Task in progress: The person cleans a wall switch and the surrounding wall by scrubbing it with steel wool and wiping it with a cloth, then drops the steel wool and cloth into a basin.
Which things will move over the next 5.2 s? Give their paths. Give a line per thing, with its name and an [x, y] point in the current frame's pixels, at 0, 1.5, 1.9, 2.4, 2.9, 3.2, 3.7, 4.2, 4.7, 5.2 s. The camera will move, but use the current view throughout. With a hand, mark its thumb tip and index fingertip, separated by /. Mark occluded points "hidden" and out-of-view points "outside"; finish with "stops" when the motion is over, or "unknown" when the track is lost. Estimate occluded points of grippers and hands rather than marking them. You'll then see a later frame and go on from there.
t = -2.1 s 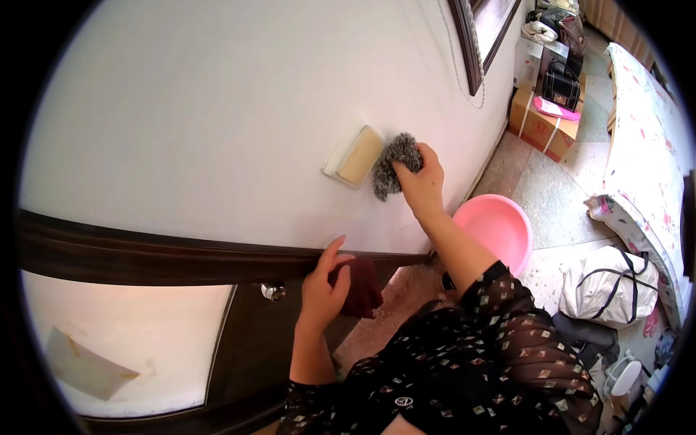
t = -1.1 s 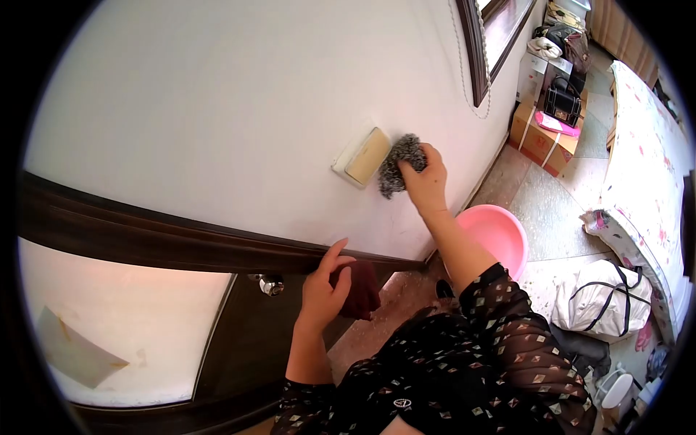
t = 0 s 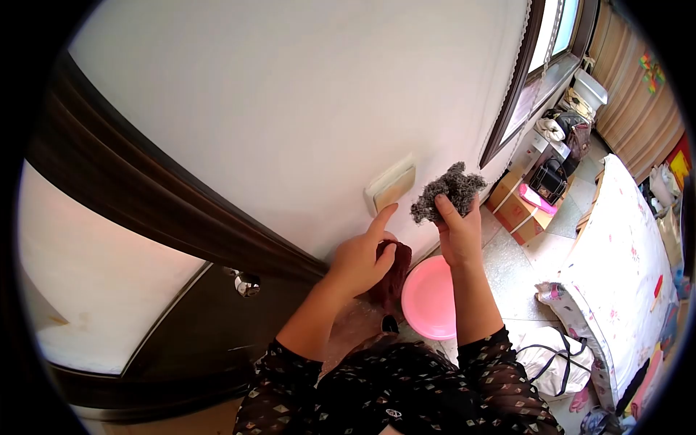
gray steel wool scrubber: [447, 191] [453, 164] [439, 157] [438, 165] [435, 181] [420, 170] [456, 174] [419, 210] [458, 246] [468, 337]
dark red cloth: [391, 272] [387, 264] [387, 264] [387, 263] [387, 264] [386, 263] [390, 266] [369, 306] [365, 313] [385, 316]
left hand: [391, 248]/[392, 209] [385, 240]/[391, 204] [386, 244]/[394, 207] [385, 243]/[392, 206] [385, 242]/[392, 206] [384, 243]/[388, 209] [388, 244]/[393, 208] [365, 283]/[373, 267] [359, 291]/[366, 283] [381, 291]/[388, 289]
right hand: [439, 196]/[451, 179] [444, 163]/[469, 154] [433, 162]/[455, 146] [430, 171]/[452, 152] [423, 183]/[448, 167] [410, 180]/[433, 159] [448, 174]/[473, 165] [414, 215]/[437, 200] [456, 248]/[472, 239] [462, 339]/[473, 339]

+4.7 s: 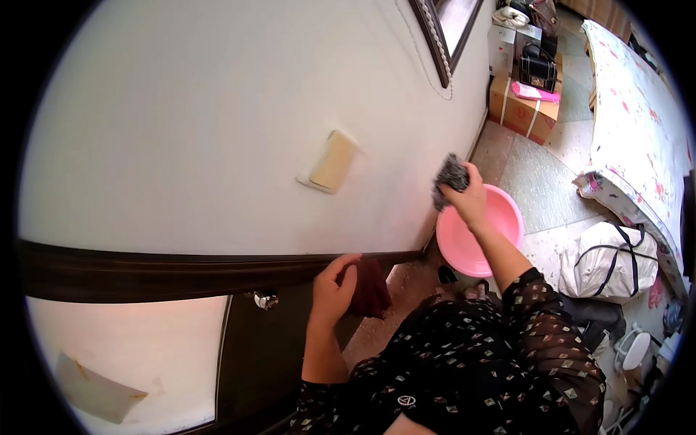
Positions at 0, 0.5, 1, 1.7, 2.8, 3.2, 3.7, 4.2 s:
gray steel wool scrubber: [450, 178] [515, 265] [482, 227] [482, 227] [482, 227] hidden hidden hidden
dark red cloth: [368, 287] [399, 280] [413, 264] [390, 269] [435, 248] [484, 242] [495, 243] [455, 230]
left hand: [353, 268]/[358, 257] [385, 257]/[393, 251] [397, 241]/[406, 236] [374, 246]/[383, 239] [418, 244]/[429, 226] [462, 244]/[465, 230] [469, 226]/[474, 217] [432, 210]/[443, 203]
right hand: [446, 182]/[459, 165] [508, 269]/[521, 265] [487, 242]/[486, 249] [391, 201]/[378, 181] [449, 240]/[445, 231] [493, 223]/[484, 223] [518, 200]/[498, 224] [470, 243]/[459, 223]

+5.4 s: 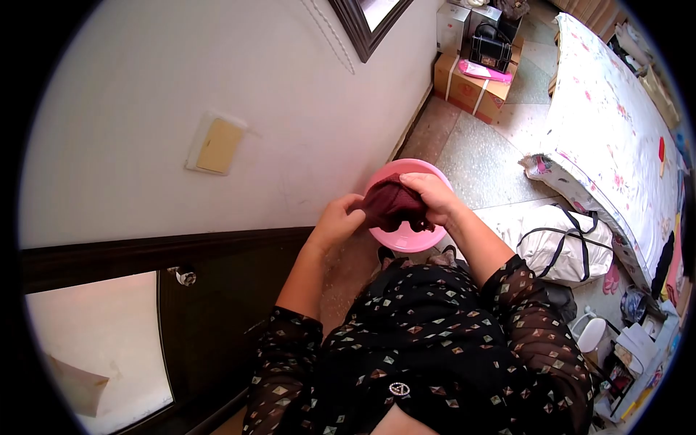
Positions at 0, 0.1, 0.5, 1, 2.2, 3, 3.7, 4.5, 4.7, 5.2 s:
dark red cloth: [393, 204] [388, 207] [349, 207] [337, 220] [206, 142] [271, 149] [262, 178] [291, 155] [282, 180] [297, 233]
left hand: [358, 215]/[368, 200] [358, 208]/[374, 200] [296, 196]/[329, 176] [281, 224]/[299, 209] [278, 258]/[288, 252] [281, 262]/[289, 256] [289, 263]/[299, 259] [296, 275]/[304, 269] [297, 281]/[304, 275] [268, 249]/[280, 241]
right hand: [402, 177]/[391, 183] [392, 175]/[386, 180] [404, 209]/[393, 181] [377, 211]/[352, 196] [225, 155]/[204, 136] [271, 143]/[265, 112] [258, 176]/[262, 147] [282, 139]/[280, 120] [268, 166]/[268, 143] [279, 219]/[270, 214]

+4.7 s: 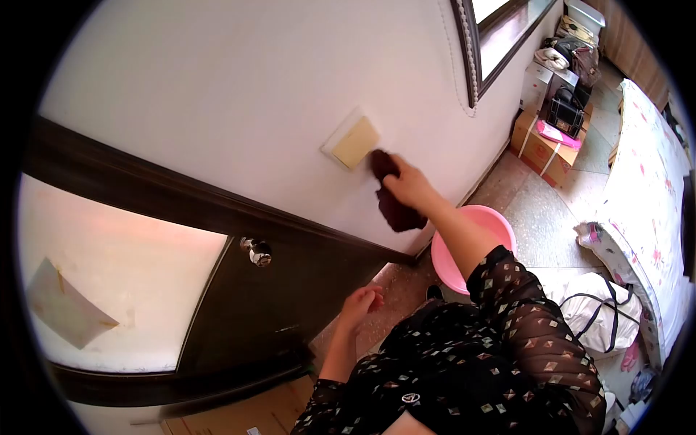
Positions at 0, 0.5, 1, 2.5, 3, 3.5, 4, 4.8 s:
dark red cloth: [394, 194] [400, 244] [408, 249] [414, 243] [364, 199] [423, 165] [398, 160] [386, 202]
left hand: [372, 291]/[379, 288] [360, 253]/[372, 250] [385, 238]/[373, 222] [402, 249]/[412, 243] [365, 275]/[379, 275] [368, 280]/[379, 278] [363, 278]/[373, 276] [366, 287]/[376, 284]
right hand: [386, 177]/[387, 156] [391, 227]/[376, 221] [402, 217]/[389, 235] [423, 224]/[411, 228] [376, 184]/[373, 187] [433, 147]/[433, 143] [403, 148]/[403, 146] [386, 209]/[387, 184]

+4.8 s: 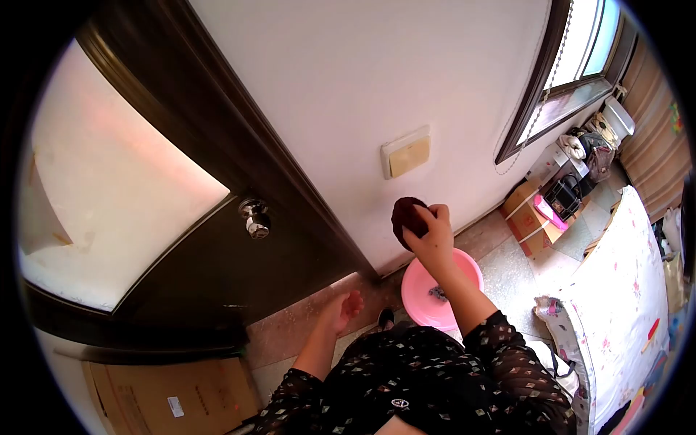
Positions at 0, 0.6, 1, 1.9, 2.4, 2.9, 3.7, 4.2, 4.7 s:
dark red cloth: [409, 221] [433, 196] [432, 183] [483, 297] [503, 336] [502, 338] [473, 323] [466, 319] [457, 297]
left hand: [346, 293]/[356, 293] [353, 290]/[362, 291] [353, 291]/[363, 290] [364, 299]/[371, 302] [388, 300]/[394, 303] [412, 321]/[415, 324] [389, 326]/[393, 329] [376, 320]/[380, 323] [380, 312]/[385, 315]
right hand: [407, 227]/[416, 204] [435, 201]/[442, 181] [435, 184]/[435, 174] [485, 294]/[483, 288] [507, 333]/[506, 329] [506, 336]/[505, 333] [472, 322]/[474, 316] [467, 316]/[468, 311] [478, 309]/[472, 309]

